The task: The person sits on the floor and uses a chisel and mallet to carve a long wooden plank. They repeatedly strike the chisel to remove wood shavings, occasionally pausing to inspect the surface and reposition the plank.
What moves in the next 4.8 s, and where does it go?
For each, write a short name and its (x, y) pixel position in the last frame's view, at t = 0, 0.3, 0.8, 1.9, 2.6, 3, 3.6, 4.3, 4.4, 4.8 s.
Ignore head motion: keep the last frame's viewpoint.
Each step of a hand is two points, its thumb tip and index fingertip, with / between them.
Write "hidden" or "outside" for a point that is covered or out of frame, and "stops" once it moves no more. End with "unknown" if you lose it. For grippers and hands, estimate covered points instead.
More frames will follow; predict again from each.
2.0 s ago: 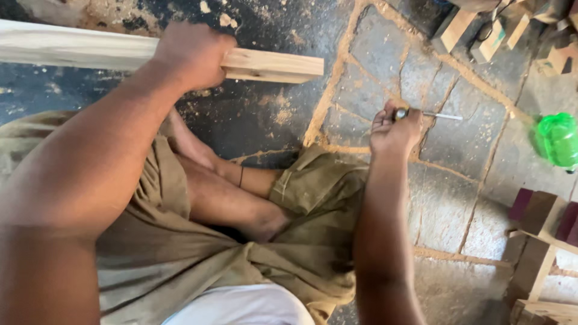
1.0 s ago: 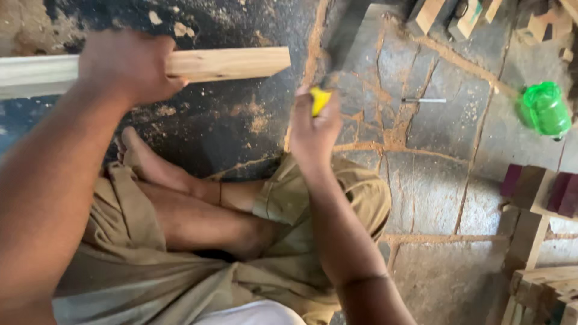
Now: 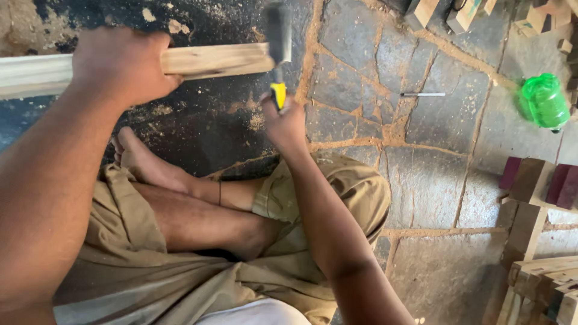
wide chisel with yellow and black handle: (278, 70) (370, 85) (312, 74) (353, 66) (296, 52) (286, 55) (334, 67) (318, 60) (341, 73) (340, 72)
left hand: (177, 87)/(153, 60) (180, 84)/(161, 57) (181, 88)/(158, 58) (181, 81)/(162, 51) (179, 81)/(155, 51) (177, 82)/(151, 50) (176, 81)/(154, 54) stops
right hand: (265, 93)/(268, 105) (321, 88)/(321, 92) (289, 82)/(288, 92) (307, 85)/(307, 84) (277, 86)/(278, 88) (267, 87)/(269, 92) (284, 82)/(286, 85) (283, 88)/(285, 85) (293, 84)/(296, 88) (294, 89)/(298, 88)

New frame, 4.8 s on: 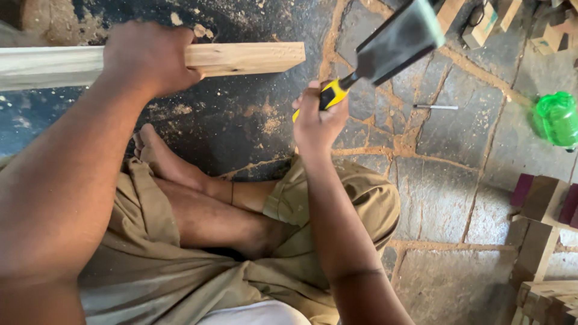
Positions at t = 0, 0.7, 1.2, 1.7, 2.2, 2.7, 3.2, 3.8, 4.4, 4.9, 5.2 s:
long pale wooden plank: (190, 60) (189, 57) (187, 58) (184, 57) (182, 55) (131, 68) (137, 68) (130, 66) (129, 71) (128, 70) (124, 70)
wide chisel with yellow and black handle: (354, 77) (300, 59) (341, 67) (321, 70) (261, 68) (349, 78) (361, 93) (273, 69) (339, 67) (350, 81) (327, 65)
left hand: (197, 78)/(180, 49) (196, 76)/(179, 46) (194, 75)/(175, 51) (195, 76)/(173, 50) (195, 77)/(173, 51) (221, 82)/(205, 59) (225, 81)/(206, 61) (220, 81)/(200, 62) (216, 80)/(197, 61) stops
right hand: (309, 90)/(312, 90) (281, 89)/(281, 88) (294, 84)/(296, 87) (275, 79)/(279, 80) (263, 90)/(269, 91) (309, 91)/(312, 95) (307, 98)/(308, 104) (267, 98)/(275, 97) (297, 94)/(298, 96) (304, 94)/(306, 98) (293, 97)/(296, 96)

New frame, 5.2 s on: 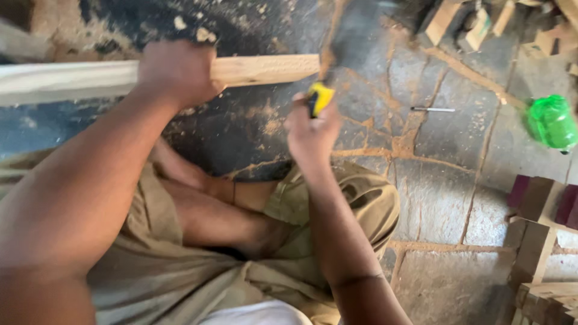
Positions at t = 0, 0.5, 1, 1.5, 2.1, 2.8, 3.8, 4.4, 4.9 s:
long pale wooden plank: (135, 77) (122, 77) (119, 74) (117, 77) (208, 77) (225, 77) (221, 74) stops
wide chisel with yellow and black handle: (330, 72) (341, 88) (344, 98) (302, 81) (342, 78) (348, 106) (288, 83) (346, 78) (369, 95)
left hand: (222, 87)/(204, 66) (206, 90)/(187, 69) (205, 85)/(183, 68) (204, 89)/(179, 72) (197, 92)/(190, 79) (214, 90)/(211, 76) (209, 89)/(208, 74) stops
right hand: (297, 103)/(299, 102) (296, 101)/(300, 106) (295, 102)/(298, 104) (277, 98)/(284, 100) (306, 101)/(310, 106) (300, 104)/(304, 104) (282, 110)/(289, 108) (308, 101)/(309, 103) (320, 100)/(321, 103)

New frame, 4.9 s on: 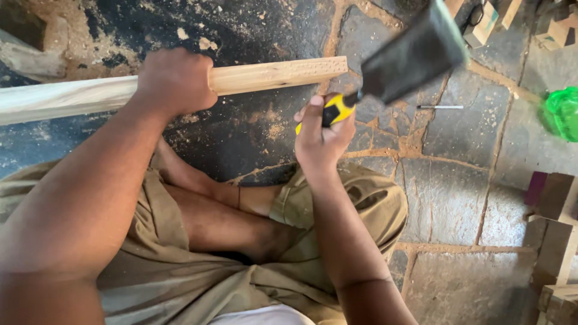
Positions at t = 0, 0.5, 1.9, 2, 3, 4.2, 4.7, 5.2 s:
wide chisel with yellow and black handle: (359, 94) (331, 87) (291, 80) (317, 75) (360, 95) (308, 74) (355, 76) (371, 82)
right hand: (312, 101)/(314, 105) (291, 99)/(298, 101) (281, 108)/(287, 105) (294, 107)/(300, 104) (310, 107)/(318, 110) (289, 104)/(294, 107) (311, 99)/(317, 98) (321, 95)/(326, 99)

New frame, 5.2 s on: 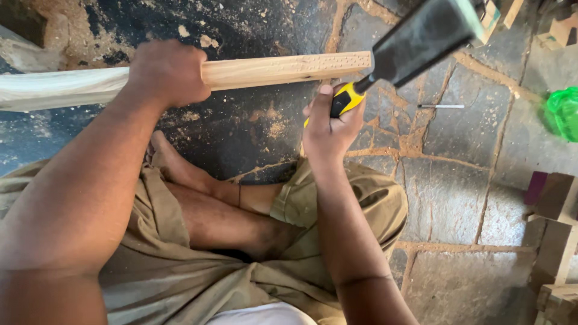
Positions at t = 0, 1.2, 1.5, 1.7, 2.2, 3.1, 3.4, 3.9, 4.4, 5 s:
long pale wooden plank: (208, 75) (201, 76) (189, 74) (191, 77) (190, 75) (193, 76) (194, 74) (196, 75) (191, 75) (203, 79)
wide chisel with yellow and black handle: (370, 79) (342, 75) (272, 78) (348, 89) (345, 81) (326, 80) (330, 71) (358, 97) (361, 82) (337, 78)
left hand: (198, 89)/(195, 73) (195, 92)/(185, 71) (183, 91)/(174, 74) (185, 90)/(175, 73) (184, 91)/(176, 73) (187, 90)/(177, 74) (187, 89)/(178, 73) (189, 89)/(179, 73) (165, 94)/(156, 77) (190, 93)/(185, 76)
right hand: (320, 93)/(326, 96) (303, 100)/(307, 98) (263, 110)/(273, 109) (299, 102)/(305, 104) (299, 95)/(305, 95) (284, 96)/(290, 97) (295, 100)/(302, 95) (310, 107)/(316, 107) (320, 99)/(327, 99) (297, 108)/(304, 100)

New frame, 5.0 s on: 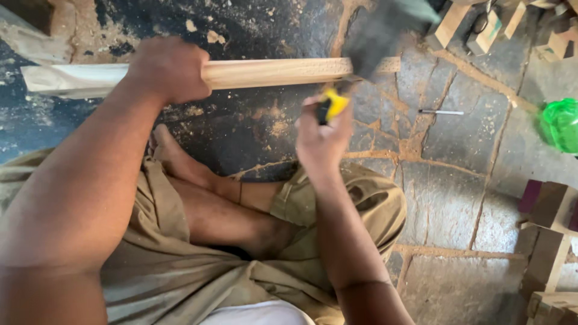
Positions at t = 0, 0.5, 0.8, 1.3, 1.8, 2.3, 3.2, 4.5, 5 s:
wide chisel with yellow and black handle: (349, 81) (357, 92) (332, 73) (374, 86) (356, 93) (306, 88) (284, 86) (292, 77) (289, 67)
right hand: (306, 109)/(314, 101) (307, 107)/(316, 105) (300, 109)/(308, 96) (322, 105)/(333, 100) (312, 106)/(325, 98) (306, 116)/(314, 107) (280, 113)/(290, 109) (292, 105)/(300, 97) (278, 105)/(288, 91)

